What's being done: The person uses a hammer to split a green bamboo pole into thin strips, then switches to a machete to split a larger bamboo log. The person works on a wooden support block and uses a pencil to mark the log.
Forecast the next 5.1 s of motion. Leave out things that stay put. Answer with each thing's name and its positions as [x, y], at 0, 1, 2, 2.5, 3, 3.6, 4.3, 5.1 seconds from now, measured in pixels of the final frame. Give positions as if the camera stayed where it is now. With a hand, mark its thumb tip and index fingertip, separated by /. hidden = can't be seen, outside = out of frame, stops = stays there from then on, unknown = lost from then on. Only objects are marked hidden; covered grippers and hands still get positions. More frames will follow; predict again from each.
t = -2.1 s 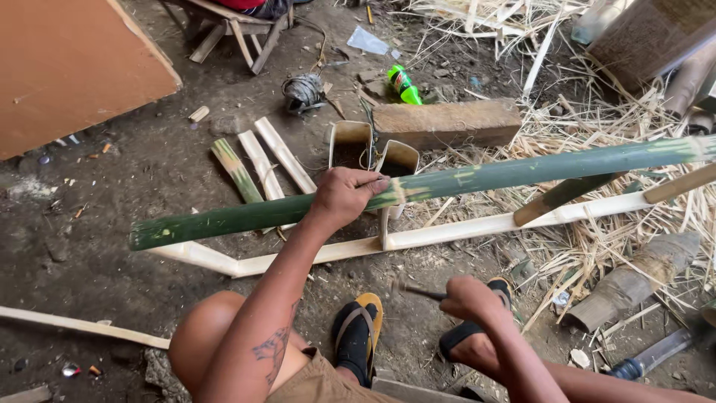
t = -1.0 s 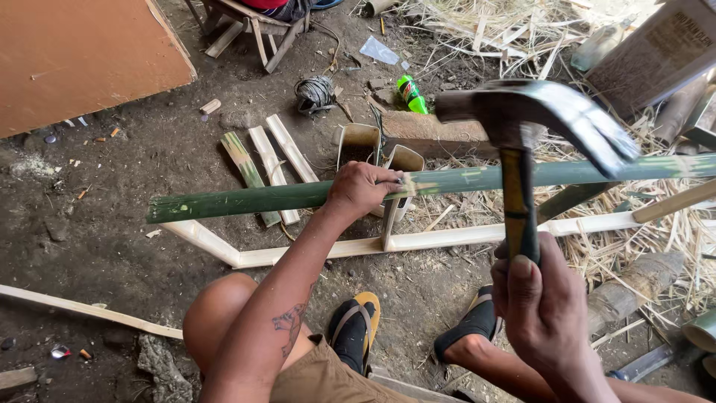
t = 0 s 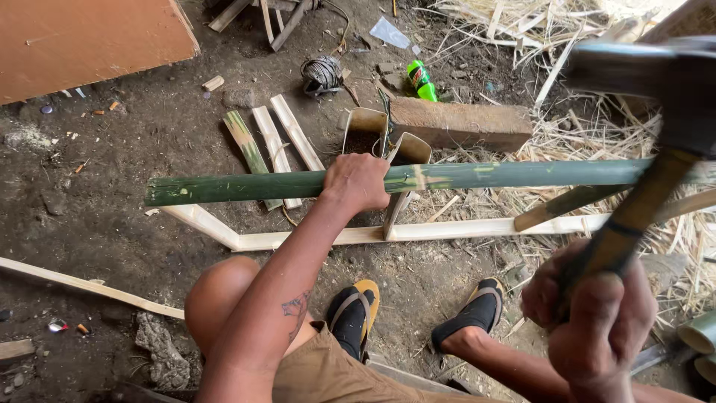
claw hammer with yellow and black handle: [638, 196] [464, 236] [446, 284] stops
ladder-like bamboo frame: [548, 201] [554, 203] [530, 204] [510, 217] [642, 186] outside [708, 223] outside
left hand: [379, 195]/[371, 188] [387, 188]/[376, 182] [206, 173]/[192, 177] [153, 217]/[170, 226] [350, 285]/[352, 260] [599, 301]/[575, 283] [519, 272]/[503, 266] [591, 230]/[580, 235]
right hand: [581, 260]/[542, 261] [475, 270]/[479, 273] [359, 203]/[356, 201] [340, 208]/[355, 182] [545, 199]/[544, 168] [658, 280]/[656, 286] [674, 390]/[673, 380] outside

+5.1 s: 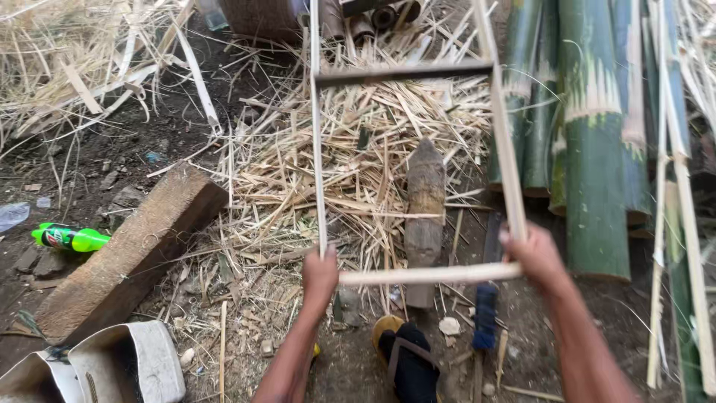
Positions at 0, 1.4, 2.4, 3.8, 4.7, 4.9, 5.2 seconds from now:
ladder-like bamboo frame: [405, 74] outside outside outside hidden hidden hidden
dry tan bamboo pole: [332, 22] [332, 22] outside [276, 211] [247, 296] stops
joined pair of white plastic nail containers: [84, 369] [84, 369] [84, 369] [84, 369] outside outside outside
left hand: [332, 243]/[333, 250] [349, 152]/[352, 149] [310, 54]/[306, 35] [250, 296]/[217, 273] outside outside outside
right hand: [500, 236]/[502, 230] [365, 172]/[359, 170] [311, 69]/[316, 75] outside outside outside outside

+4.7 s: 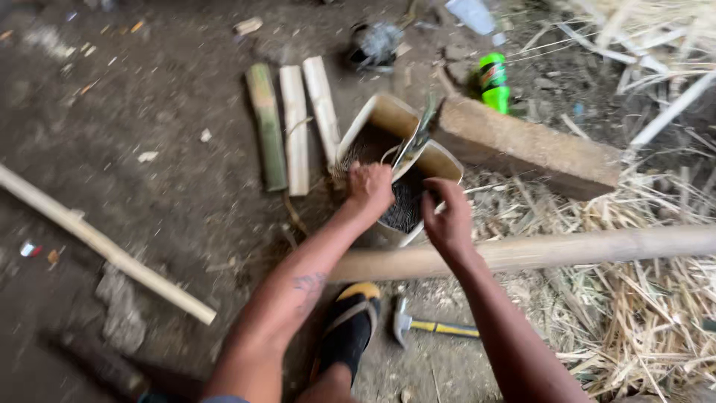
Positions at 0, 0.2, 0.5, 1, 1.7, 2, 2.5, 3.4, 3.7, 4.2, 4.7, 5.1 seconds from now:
joined pair of white plastic nail containers: [397, 168] [295, 166] [150, 268] [158, 391] outside outside outside outside stops
short bamboo slat, pale inside and green outside: [323, 112] [323, 112] [323, 112] [323, 112] [323, 112] [323, 112] [323, 112] [323, 112] [323, 112] [323, 112] [291, 195] [249, 188]
thin yellowish cord: [293, 213] [293, 213] [293, 213] [293, 213] [298, 230] [253, 289] [159, 320] outside [202, 353] stops
left hand: [383, 193]/[385, 188] [292, 199]/[292, 202] [170, 289]/[170, 291] outside outside outside outside [229, 370]/[226, 374] [274, 341]/[274, 338] [281, 219]/[276, 210] [284, 212]/[280, 191] [254, 210]/[244, 195]
right hand: [426, 195]/[428, 184] [359, 197]/[355, 179] [208, 246]/[186, 233] [265, 288]/[225, 261] [244, 301]/[241, 288] [237, 324]/[270, 314] [185, 268]/[201, 259] [246, 378]/[246, 371] [274, 313]/[273, 307] [292, 203]/[292, 204] [326, 139]/[324, 133] [303, 121]/[312, 121]

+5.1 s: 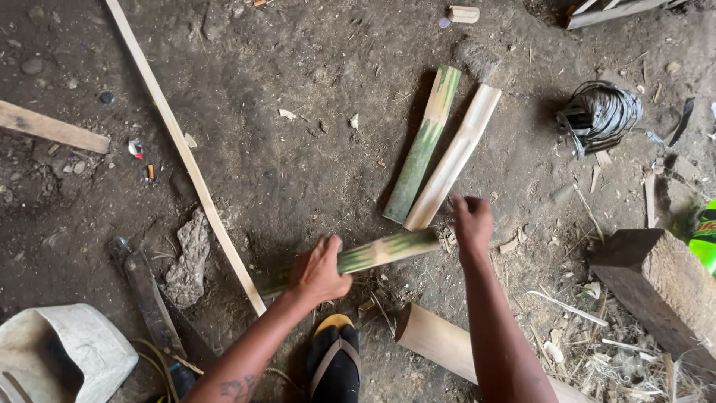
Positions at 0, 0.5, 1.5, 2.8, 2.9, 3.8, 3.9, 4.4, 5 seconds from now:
short green bamboo slat: [422, 144] [411, 132] [31, 349] hidden hidden hidden hidden hidden hidden
short pale bamboo slat: [453, 158] [435, 143] [35, 367] [53, 372] stops
short bamboo slat, pale inside and green outside: [352, 260] [394, 150] outside outside stops
long thin bamboo strip: [182, 146] [182, 146] [182, 146] [381, 197] [383, 214] [172, 277] [141, 291] outside outside
left hand: [339, 270]/[339, 245] [412, 172]/[384, 147] [122, 340]/[47, 366] [437, 243]/[440, 237] [445, 244]/[448, 243] [138, 276]/[148, 271] [144, 291]/[157, 285] [115, 367]/[103, 365] outside
right hand: [455, 199]/[463, 200] [410, 197]/[415, 189] outside [477, 311]/[512, 275] [463, 284]/[482, 261] [372, 326]/[381, 318] [359, 315]/[365, 315] [184, 402]/[165, 369] outside/[266, 391]

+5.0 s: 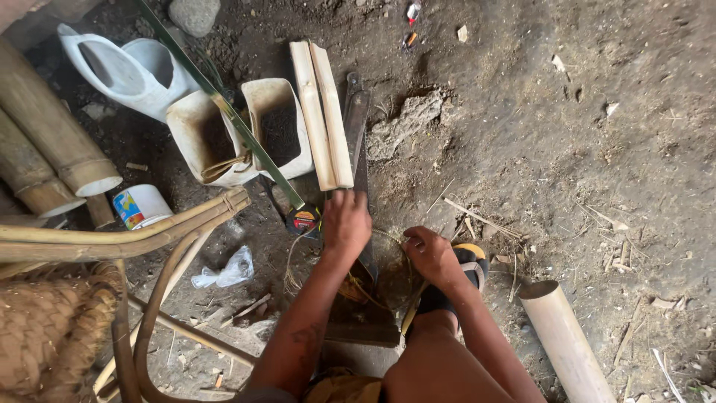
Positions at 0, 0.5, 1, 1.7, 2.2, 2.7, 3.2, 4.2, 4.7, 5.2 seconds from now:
dry tan bamboo pole: [567, 347] [567, 347] [567, 347] [567, 347] outside outside outside outside outside [643, 365]
machete with black wrapped handle: [354, 151] [343, 173] [482, 185] outside outside outside outside outside outside outside
left hand: [358, 212]/[357, 204] [350, 224]/[317, 214] [475, 254]/[476, 248] outside outside outside outside outside outside outside
right hand: [408, 244]/[409, 234] [414, 247]/[417, 237] [495, 218]/[477, 213] outside outside outside outside outside outside outside

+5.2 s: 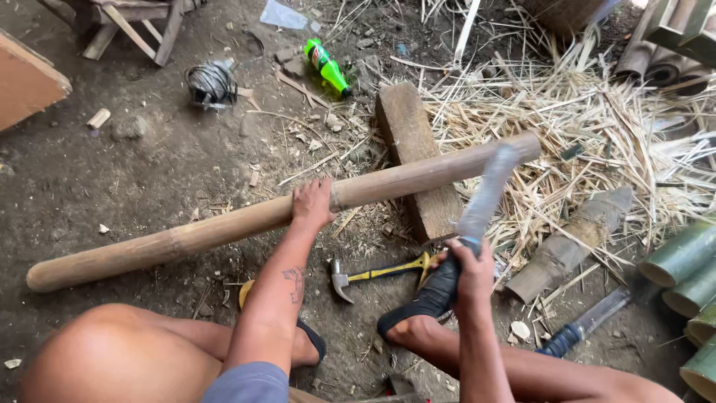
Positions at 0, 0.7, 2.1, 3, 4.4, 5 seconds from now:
dry tan bamboo pole: [296, 208] [319, 196] stops
machete with black wrapped handle: [475, 224] [439, 207] [666, 115] [664, 26] [677, 41] [677, 48]
thick wooden club mallet: [571, 243] [571, 243] [614, 203] [565, 152] [594, 139] [592, 142]
left hand: [332, 215]/[327, 178] [387, 229]/[409, 173] [535, 155]/[539, 124] [548, 104]/[546, 74] [611, 91]/[612, 67] [618, 92]/[621, 71]
right hand: [455, 243]/[463, 235] [449, 216]/[420, 208] [621, 215]/[605, 227] [549, 199]/[580, 177] [569, 182]/[606, 161] [568, 183]/[606, 163]

